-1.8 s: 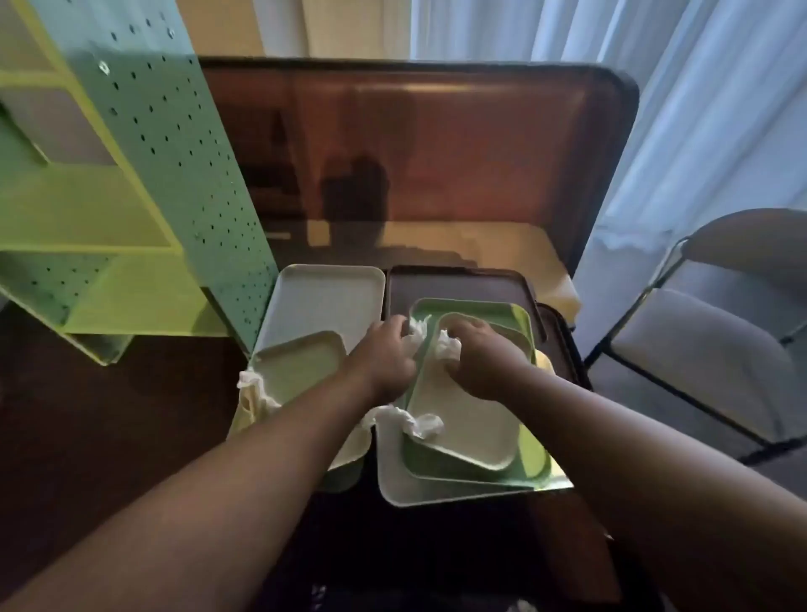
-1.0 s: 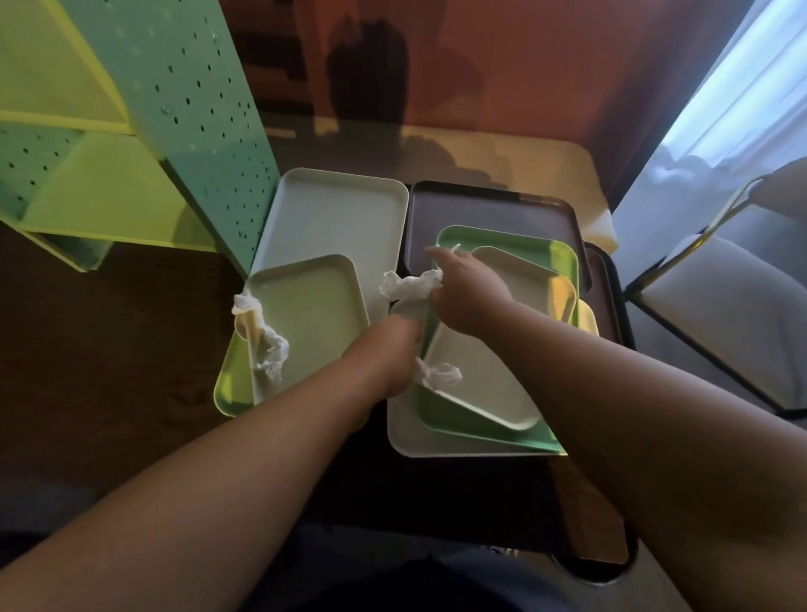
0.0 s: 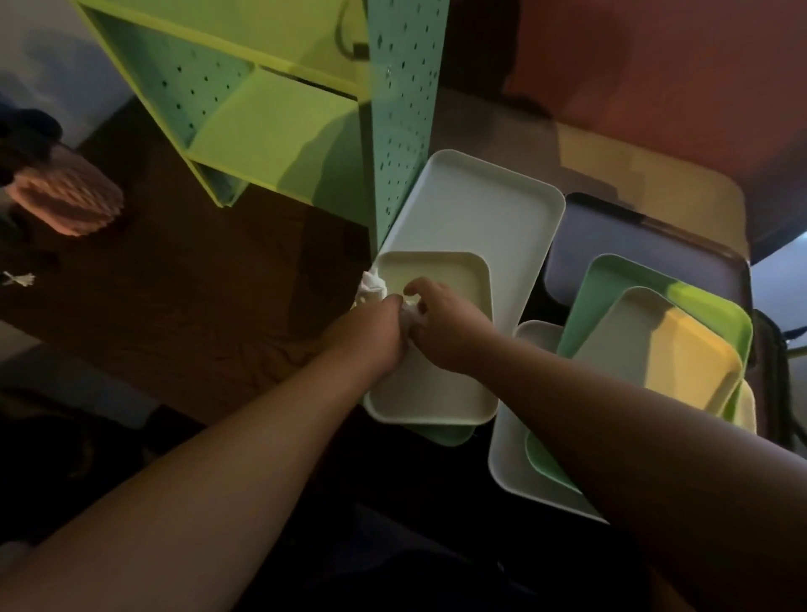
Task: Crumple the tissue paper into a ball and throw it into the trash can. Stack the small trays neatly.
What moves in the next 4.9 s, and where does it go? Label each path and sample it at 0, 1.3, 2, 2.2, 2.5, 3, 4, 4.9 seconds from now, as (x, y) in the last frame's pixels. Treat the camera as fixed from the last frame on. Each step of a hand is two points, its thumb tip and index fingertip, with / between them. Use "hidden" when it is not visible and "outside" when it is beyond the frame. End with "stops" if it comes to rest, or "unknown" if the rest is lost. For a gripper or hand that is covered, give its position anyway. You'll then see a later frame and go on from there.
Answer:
crumpled white tissue paper: (406, 310) outside outside outside outside (666, 610) outside hidden
small beige tray: (649, 372) (649, 372) (649, 372) (649, 372) (649, 372) (649, 372) (649, 372) (635, 391)
left hand: (406, 324)/(404, 313) outside outside outside outside outside/(691, 601) outside (593, 419)/(582, 378)
right hand: (403, 316)/(405, 293) outside outside outside outside outside outside (673, 462)/(702, 437)

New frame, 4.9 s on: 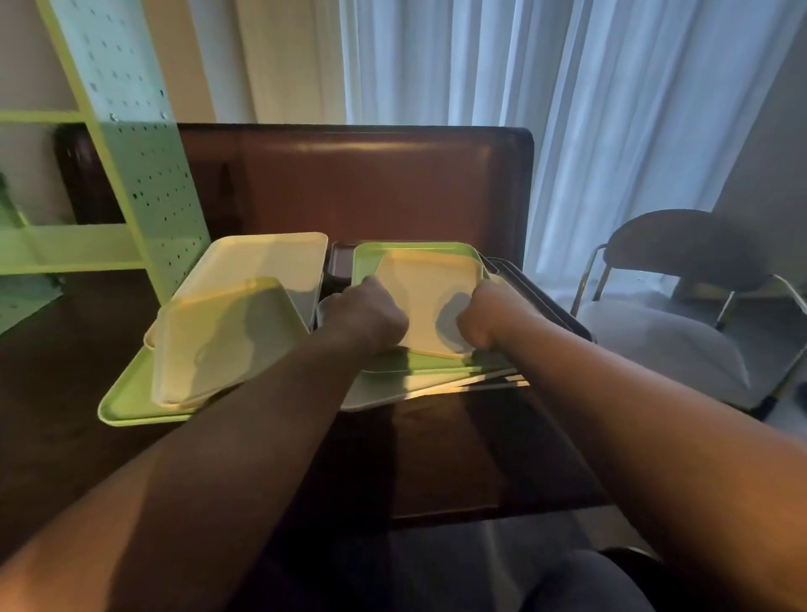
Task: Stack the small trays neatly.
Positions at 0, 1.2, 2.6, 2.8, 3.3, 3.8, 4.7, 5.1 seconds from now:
small beige tray: (426, 300) (239, 333) (434, 295) (433, 300) (417, 285) (289, 263) (248, 285) (245, 282)
small beige tray: (230, 341) (252, 386) hidden hidden hidden hidden hidden hidden
green tray: (422, 361) (422, 361) (422, 361) (422, 361) (414, 344) (281, 318) (243, 343) (238, 336)
left hand: (396, 315)/(378, 301) (170, 347)/(159, 342) (389, 298)/(375, 277) (370, 301)/(349, 284) (356, 268)/(342, 286) (219, 267)/(214, 260) (177, 294)/(157, 292) (176, 281)/(162, 289)
right hand: (474, 320)/(484, 302) (293, 300)/(281, 292) (486, 296)/(489, 293) (480, 295)/(493, 282) (472, 291)/(472, 287) (335, 274)/(340, 265) (287, 295)/(300, 283) (286, 288)/(296, 276)

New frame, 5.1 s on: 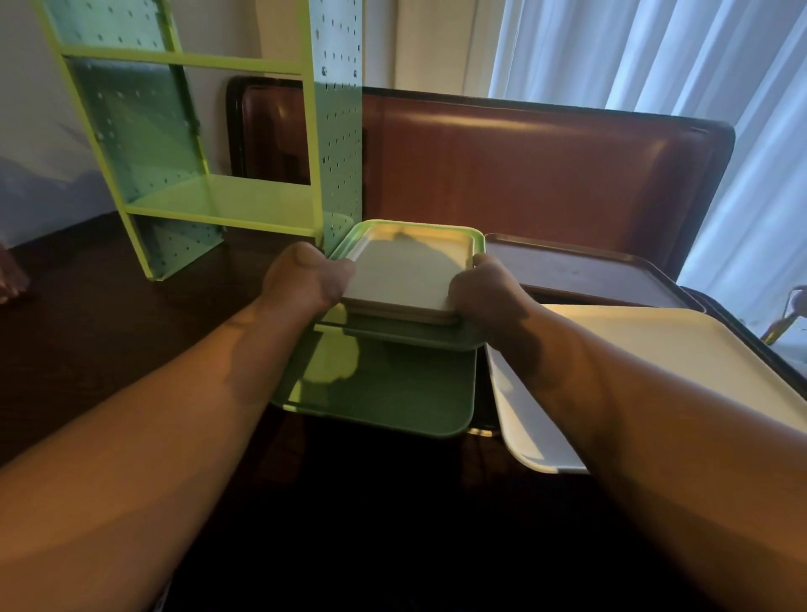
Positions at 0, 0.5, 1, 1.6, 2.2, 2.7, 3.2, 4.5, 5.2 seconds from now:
small beige tray: (407, 269) (465, 257) (676, 319) (683, 366) (651, 363) (659, 383) (678, 313) (582, 256) (525, 196)
green tray: (401, 331) (457, 319) (641, 395) (618, 436) (582, 452) (622, 472) (662, 375) (579, 297) (473, 262)
white tray: hidden (450, 334) (625, 410) hidden hidden (623, 487) (650, 384) (581, 299) hidden
white tray: (643, 366) (643, 366) (643, 366) (643, 366) (643, 366) (666, 522) (686, 410) (595, 274) hidden
dark brown tray: (583, 274) (583, 274) (583, 274) (583, 274) (583, 274) (583, 274) hidden hidden (530, 295)
left hand: (350, 259)/(329, 263) (385, 231)/(375, 264) (580, 310)/(552, 307) (554, 294)/(545, 291) (541, 331)/(515, 356) (567, 356)/(524, 341) (593, 287)/(557, 294) (522, 243)/(498, 239) (463, 181)/(430, 229)
right hand: (460, 288)/(464, 273) (519, 293)/(532, 267) (743, 358)/(772, 324) (726, 413)/(758, 399) outside/(803, 376) (800, 406)/outside outside (660, 278)/(674, 281) (609, 190)/(609, 191)

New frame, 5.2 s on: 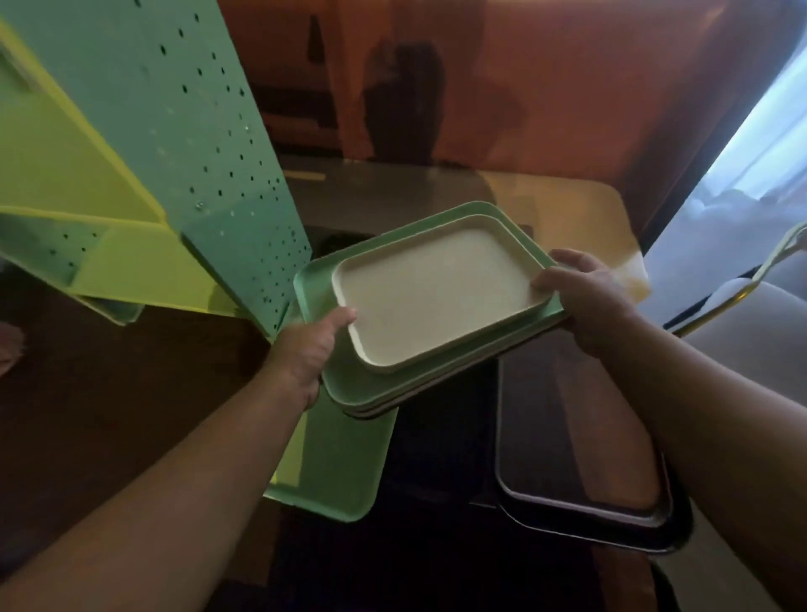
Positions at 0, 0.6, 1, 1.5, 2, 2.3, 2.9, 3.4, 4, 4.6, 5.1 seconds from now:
small beige tray: (441, 289) (333, 379) (322, 390) (316, 414) (367, 390) (390, 347) (366, 338) (383, 326) (594, 419) (587, 426) (591, 418)
green tray: (378, 385) (327, 496) (311, 502) (271, 520) (325, 514) (411, 216) (369, 271) (395, 225) (685, 517) (679, 513) (691, 513)
white tray: hidden hidden hidden hidden hidden hidden (373, 251) (395, 203) hidden hidden hidden
white tray: hidden hidden hidden hidden hidden hidden (334, 240) (348, 189) hidden hidden hidden
green tray: (334, 454) (334, 454) (334, 454) (276, 543) (327, 532) (346, 431) (384, 230) (407, 182) hidden hidden hidden
dark brown tray: (441, 384) hidden hidden hidden hidden hidden (344, 233) (361, 182) hidden hidden hidden
left hand: (367, 307)/(348, 324) (310, 460)/(299, 451) (247, 442)/(207, 445) (272, 403)/(267, 410) (312, 387)/(304, 375) (342, 372)/(350, 336) (319, 341)/(316, 285) (335, 319)/(344, 281) (573, 374)/(532, 379) (554, 396)/(519, 392) (558, 391)/(519, 387)
right hand: (530, 282)/(543, 256) (386, 309)/(393, 282) (383, 326)/(427, 305) (382, 381)/(389, 378) (425, 349)/(444, 326) (455, 310)/(491, 277) (431, 322)/(463, 261) (446, 293)/(468, 277) (652, 387)/(654, 398) (640, 389)/(644, 402) (646, 385)/(655, 392)

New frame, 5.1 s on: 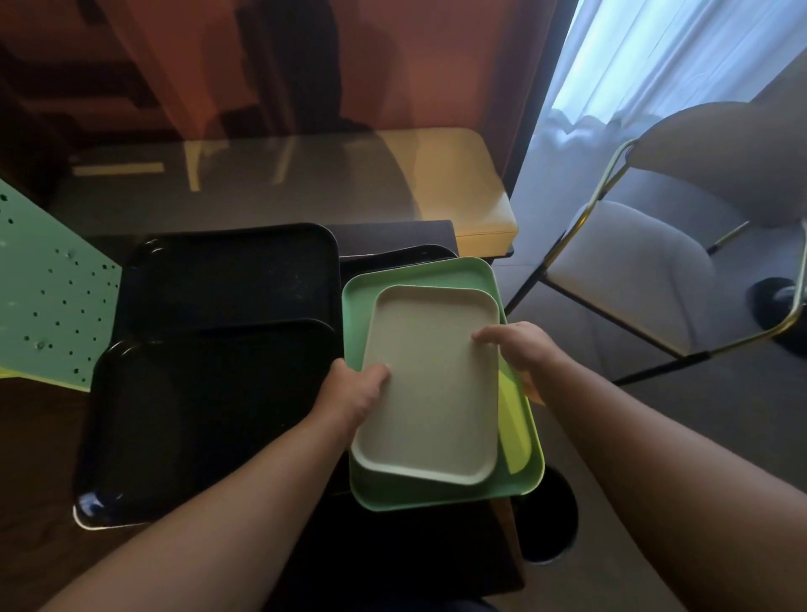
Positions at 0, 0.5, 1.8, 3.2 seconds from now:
small beige tray: (430, 382) (426, 380) (274, 355) (149, 441)
green tray: (517, 448) (517, 445) (258, 191) (147, 379)
dark brown tray: hidden hidden (272, 130) (191, 289)
left hand: (393, 366)/(367, 367) (393, 363)/(371, 362) (213, 345)/(211, 315) (78, 433)/(56, 357)
right hand: (473, 339)/(482, 343) (469, 342)/(478, 340) (330, 304)/(351, 276) (182, 428)/(252, 378)

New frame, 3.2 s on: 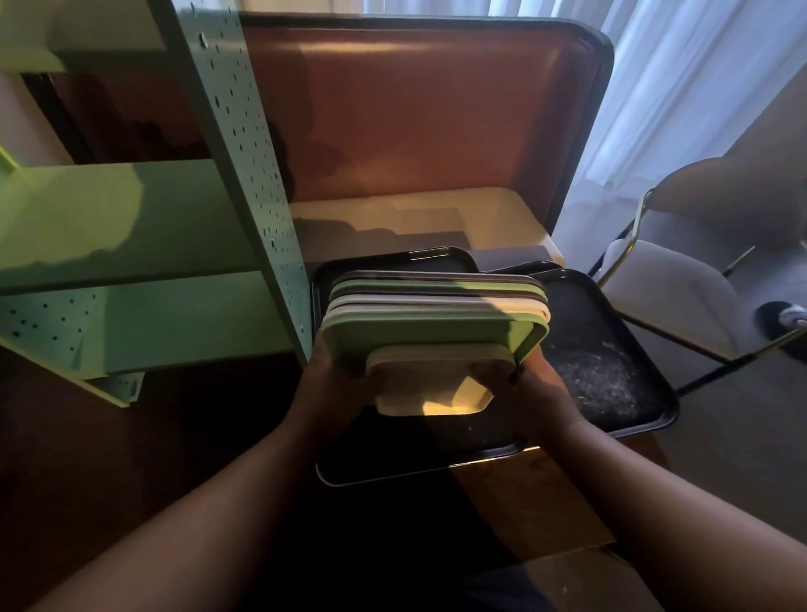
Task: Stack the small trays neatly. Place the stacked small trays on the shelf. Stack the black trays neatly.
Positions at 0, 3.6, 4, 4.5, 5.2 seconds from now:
small beige tray: (435, 379) outside outside outside hidden
green tray: (431, 332) outside hidden hidden hidden
white tray: (431, 312) outside outside hidden hidden
white tray: (431, 302) outside outside hidden hidden
green tray: (434, 285) outside outside hidden hidden
dark brown tray: (434, 293) outside outside hidden hidden
dark brown tray: (435, 275) outside outside hidden hidden
left hand: (387, 373)/(350, 324) outside outside outside (538, 352)/(515, 320)

